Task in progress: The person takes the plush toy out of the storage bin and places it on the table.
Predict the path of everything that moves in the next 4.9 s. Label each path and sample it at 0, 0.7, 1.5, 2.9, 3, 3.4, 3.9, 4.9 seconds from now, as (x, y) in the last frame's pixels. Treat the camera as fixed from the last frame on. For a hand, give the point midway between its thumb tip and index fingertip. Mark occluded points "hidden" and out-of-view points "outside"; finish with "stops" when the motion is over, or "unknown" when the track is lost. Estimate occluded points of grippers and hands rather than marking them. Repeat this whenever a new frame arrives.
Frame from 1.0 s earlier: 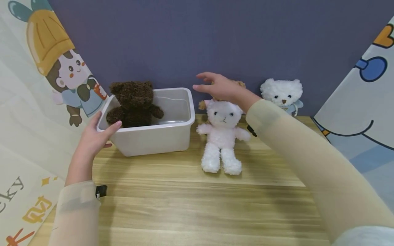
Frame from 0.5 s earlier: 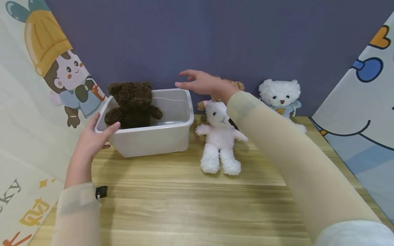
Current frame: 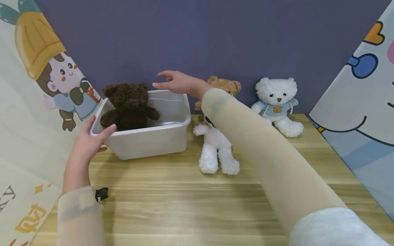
dark brown teddy bear: (129, 111) (129, 111) (129, 114) (127, 118) (128, 117) (129, 114) (133, 104) (158, 86)
right hand: (154, 79) (132, 81) (126, 92) (121, 110) (122, 108) (124, 102) (135, 88) (193, 77)

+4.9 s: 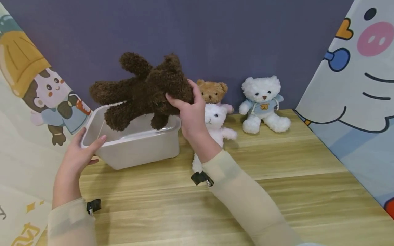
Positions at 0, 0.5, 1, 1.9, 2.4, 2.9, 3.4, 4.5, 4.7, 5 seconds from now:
dark brown teddy bear: (144, 93) (170, 80) (220, 86) (296, 106) (299, 124) (289, 137) (283, 136) (274, 133) (273, 131) (271, 129)
right hand: (177, 83) (213, 73) (261, 81) (343, 99) (335, 106) (311, 119) (302, 120) (288, 114) (286, 111) (284, 107)

